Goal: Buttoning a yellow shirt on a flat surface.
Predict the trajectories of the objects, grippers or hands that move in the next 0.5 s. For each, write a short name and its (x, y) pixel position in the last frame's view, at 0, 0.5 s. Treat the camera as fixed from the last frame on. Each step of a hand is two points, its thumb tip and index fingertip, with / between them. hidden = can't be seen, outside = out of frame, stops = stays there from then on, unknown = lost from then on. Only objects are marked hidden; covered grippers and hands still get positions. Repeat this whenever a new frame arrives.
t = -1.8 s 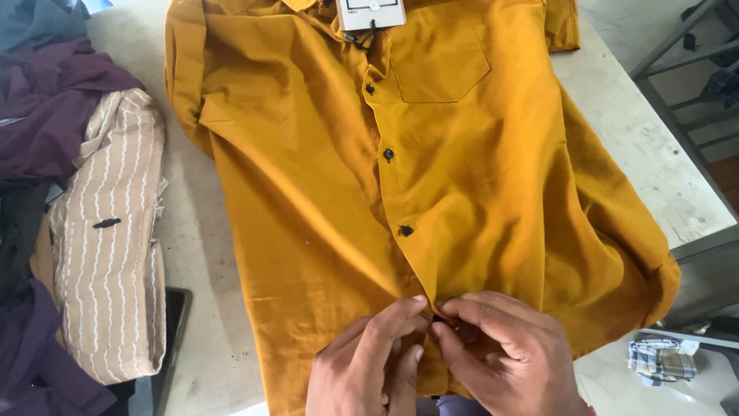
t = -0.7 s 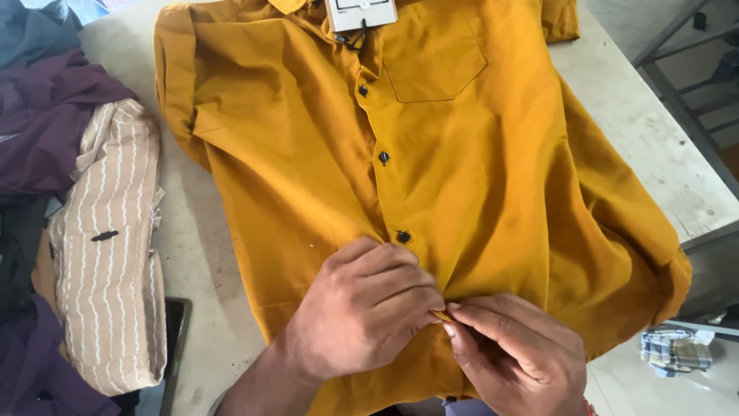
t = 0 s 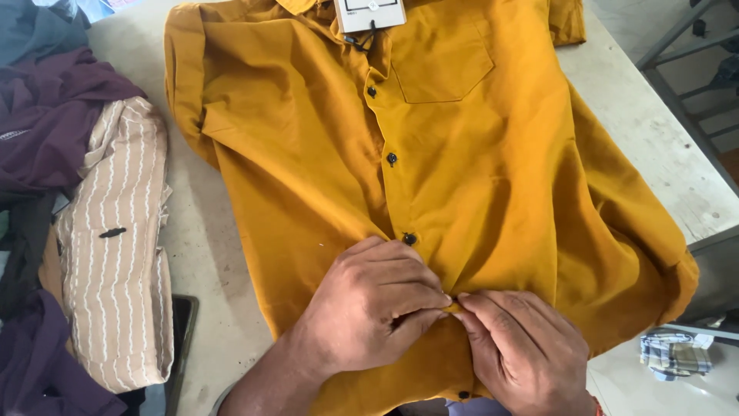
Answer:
mustard yellow button-up shirt: (420, 188) (430, 203)
left hand: (439, 319)/(438, 304) (446, 353)/(448, 343)
right hand: (458, 301)/(469, 295) (469, 326)/(485, 323)

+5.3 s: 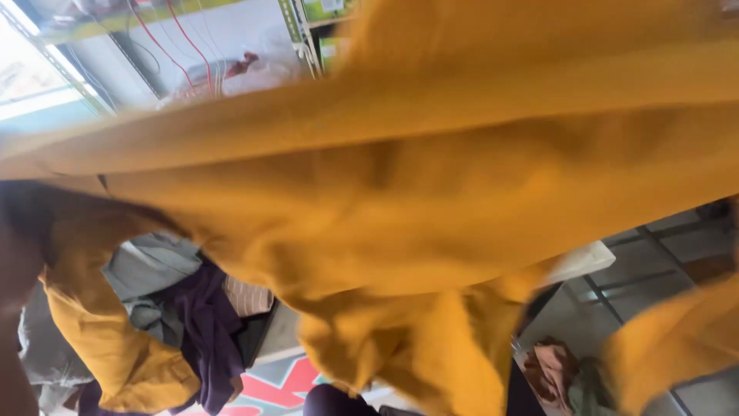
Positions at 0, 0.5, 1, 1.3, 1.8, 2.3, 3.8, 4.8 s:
mustard yellow button-up shirt: hidden hidden (410, 201) (377, 228) (367, 244) (377, 223) (377, 224) (383, 234)

